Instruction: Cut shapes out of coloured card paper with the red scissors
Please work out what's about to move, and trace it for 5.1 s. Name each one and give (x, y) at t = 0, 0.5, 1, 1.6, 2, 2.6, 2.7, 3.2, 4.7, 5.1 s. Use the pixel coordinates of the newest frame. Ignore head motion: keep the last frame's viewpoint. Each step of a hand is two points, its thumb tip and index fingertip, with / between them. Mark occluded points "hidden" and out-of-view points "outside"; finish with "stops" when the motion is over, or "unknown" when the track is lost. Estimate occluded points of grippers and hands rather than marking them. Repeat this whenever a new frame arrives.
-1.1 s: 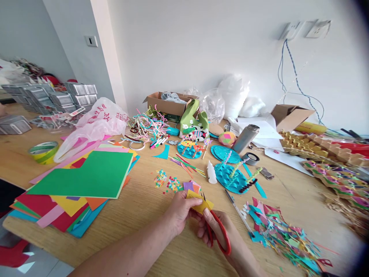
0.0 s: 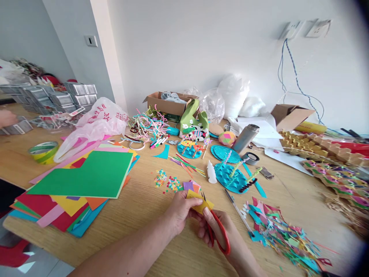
left hand: (204, 201)/(204, 203) (204, 201)/(203, 203) (205, 202)/(201, 201) stops

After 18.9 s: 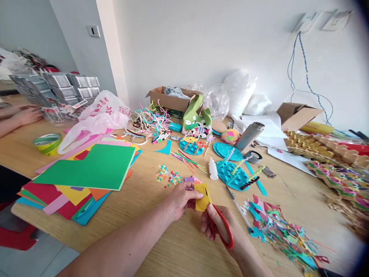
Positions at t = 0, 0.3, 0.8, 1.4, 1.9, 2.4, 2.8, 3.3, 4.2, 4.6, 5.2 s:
right hand: (205, 204)/(202, 221) (205, 204)/(202, 222) (205, 207)/(201, 223) (203, 207)/(202, 223) (200, 216)/(202, 225) (196, 218)/(198, 219) stops

